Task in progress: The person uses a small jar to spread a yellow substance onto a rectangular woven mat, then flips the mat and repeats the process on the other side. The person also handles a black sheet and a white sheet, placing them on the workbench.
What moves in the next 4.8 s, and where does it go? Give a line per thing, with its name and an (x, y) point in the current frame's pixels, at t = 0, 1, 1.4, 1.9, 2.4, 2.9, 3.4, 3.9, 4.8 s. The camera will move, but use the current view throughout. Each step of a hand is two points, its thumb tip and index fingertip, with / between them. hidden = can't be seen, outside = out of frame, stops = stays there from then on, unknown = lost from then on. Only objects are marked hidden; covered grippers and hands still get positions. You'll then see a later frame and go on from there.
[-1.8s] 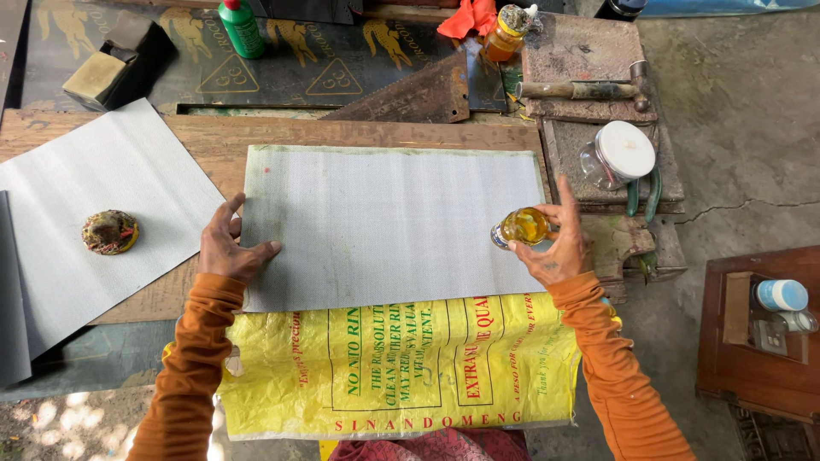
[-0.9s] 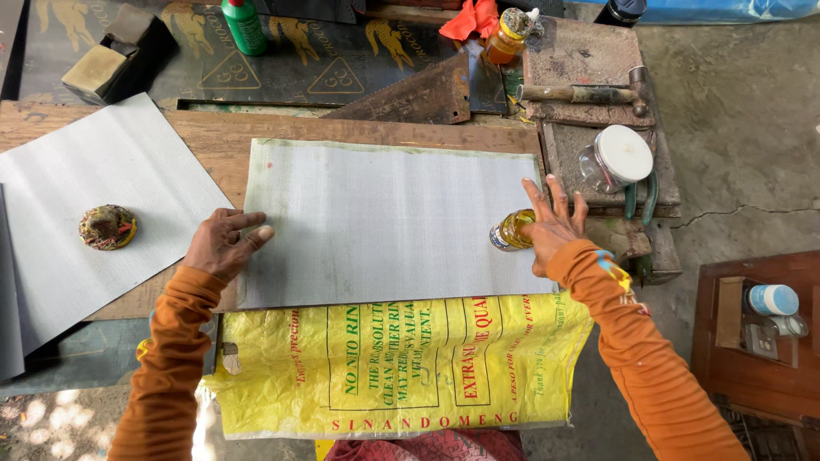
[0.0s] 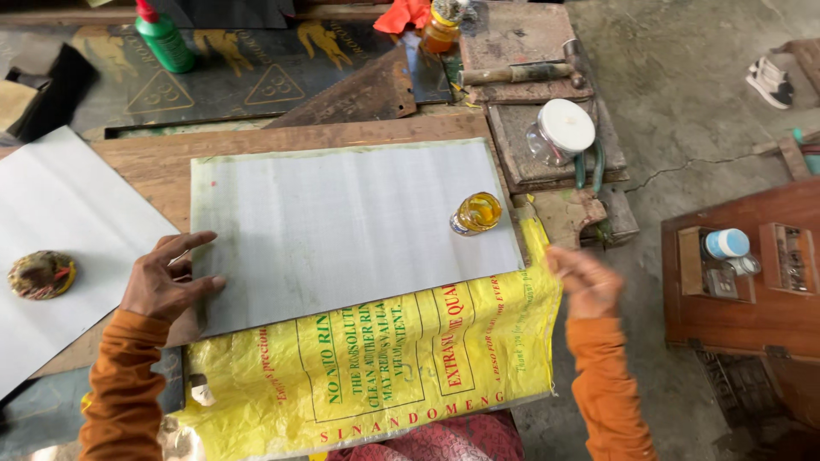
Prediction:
right hand: (557, 271)/(555, 247) (515, 321)/(520, 268) (489, 329)/(487, 272) (443, 335)/(429, 282) (448, 344)/(435, 285) (519, 241)/(489, 215) (519, 225)/(492, 207) (481, 289)/(472, 263) (408, 346)/(406, 278)

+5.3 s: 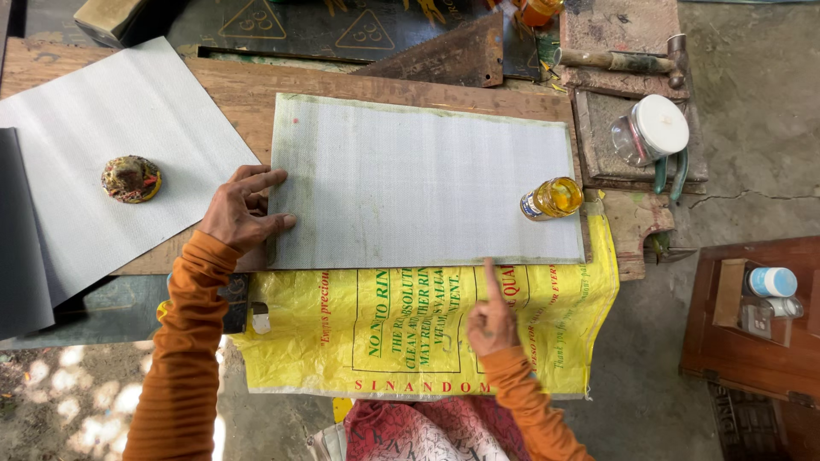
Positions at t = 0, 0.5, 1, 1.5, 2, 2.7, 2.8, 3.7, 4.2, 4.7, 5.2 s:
small open glass jar of yellow glue: (551, 200) (551, 200) (551, 202) (536, 183) stops
right hand: (477, 313)/(494, 256) (420, 322)/(401, 266) (537, 214)/(610, 174) (570, 223)/(548, 190) (578, 208)/(561, 184) (403, 333)/(408, 264) (401, 332)/(406, 261) (386, 325)/(367, 272) (575, 220)/(547, 186) (574, 197)/(547, 177) (580, 219)/(560, 209)

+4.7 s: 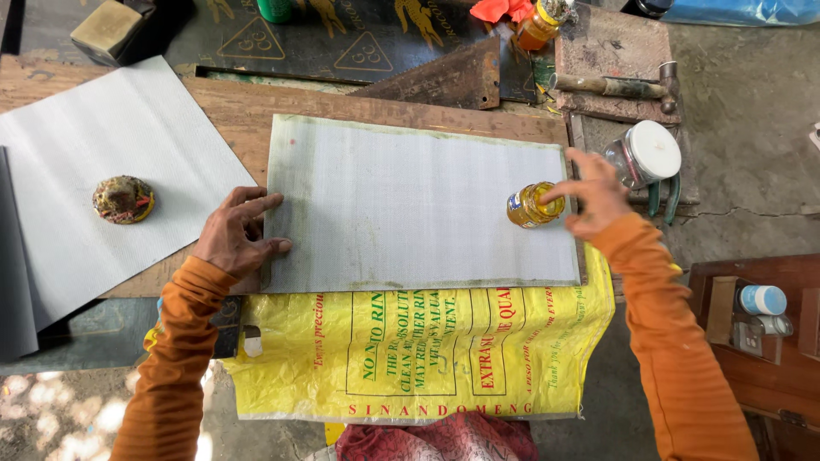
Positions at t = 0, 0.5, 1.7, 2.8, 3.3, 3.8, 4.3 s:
right hand: (570, 221)/(543, 201) (577, 249)/(556, 238) (360, 354)/(358, 284) (315, 353)/(264, 303) (416, 352)/(395, 283) (440, 358)/(420, 286) (413, 344)/(376, 287)

